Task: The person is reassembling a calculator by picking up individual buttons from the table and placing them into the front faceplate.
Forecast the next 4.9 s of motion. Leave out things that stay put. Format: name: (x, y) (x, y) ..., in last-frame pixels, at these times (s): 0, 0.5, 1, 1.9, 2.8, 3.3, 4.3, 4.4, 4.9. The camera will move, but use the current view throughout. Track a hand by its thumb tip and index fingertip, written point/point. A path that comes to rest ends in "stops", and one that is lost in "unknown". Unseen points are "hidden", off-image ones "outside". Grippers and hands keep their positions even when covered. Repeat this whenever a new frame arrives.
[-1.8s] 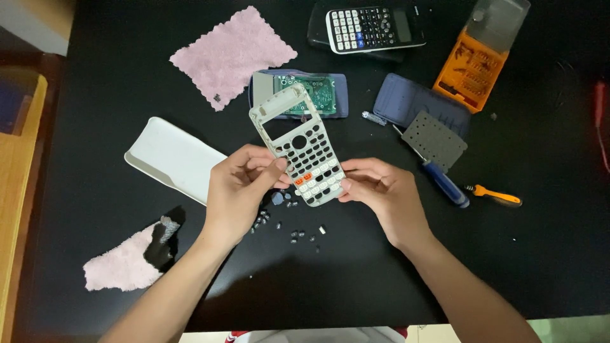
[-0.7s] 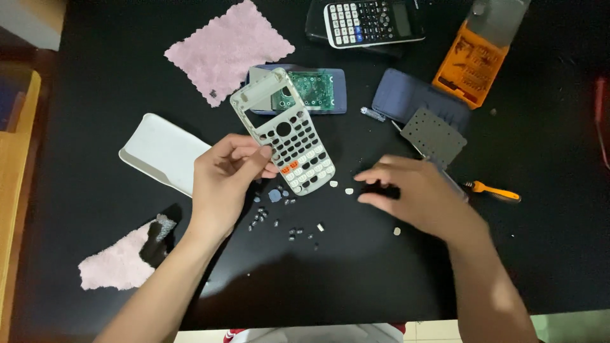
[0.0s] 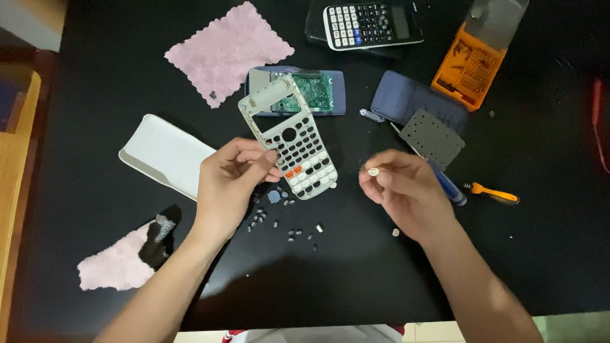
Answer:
white calculator front faceplate: (290, 138) (293, 141) (298, 144) (302, 147) (294, 142) (286, 135) (298, 145) stops
small white calculator button: (373, 171) (348, 184) (324, 191) (316, 196) hidden hidden hidden hidden hidden
small white calculator button: (334, 185) hidden hidden hidden hidden (332, 189) (341, 184) (334, 185) (322, 193)
left hand: (272, 155)/(273, 152) (277, 157)/(278, 155) (280, 162)/(281, 160) (287, 164)/(287, 162) (279, 158)/(278, 153) (268, 153)/(269, 151) (280, 162)/(280, 160) stops
right hand: (376, 180)/(369, 166) (350, 189)/(347, 177) (328, 197)/(322, 192) (319, 198)/(316, 198) (339, 194)/(336, 185) (331, 190)/(329, 185) (342, 192)/(340, 176) (336, 189)/(336, 178) (327, 193)/(327, 192)

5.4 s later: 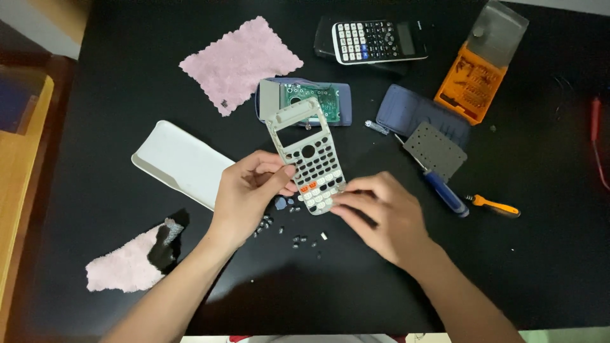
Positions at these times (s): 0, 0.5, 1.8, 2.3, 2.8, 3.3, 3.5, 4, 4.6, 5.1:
small white calculator button: hidden (398, 239) (374, 214) (360, 179) (348, 188) (327, 210) (317, 213) (317, 211) (318, 213) hidden
right hand: (334, 203)/(337, 198) (392, 247)/(407, 236) (366, 218)/(370, 213) (356, 187)/(361, 171) (349, 198)/(347, 182) (328, 213)/(326, 207) (319, 211)/(320, 211) (318, 213)/(317, 207) (321, 221)/(319, 218) (328, 214)/(330, 208)

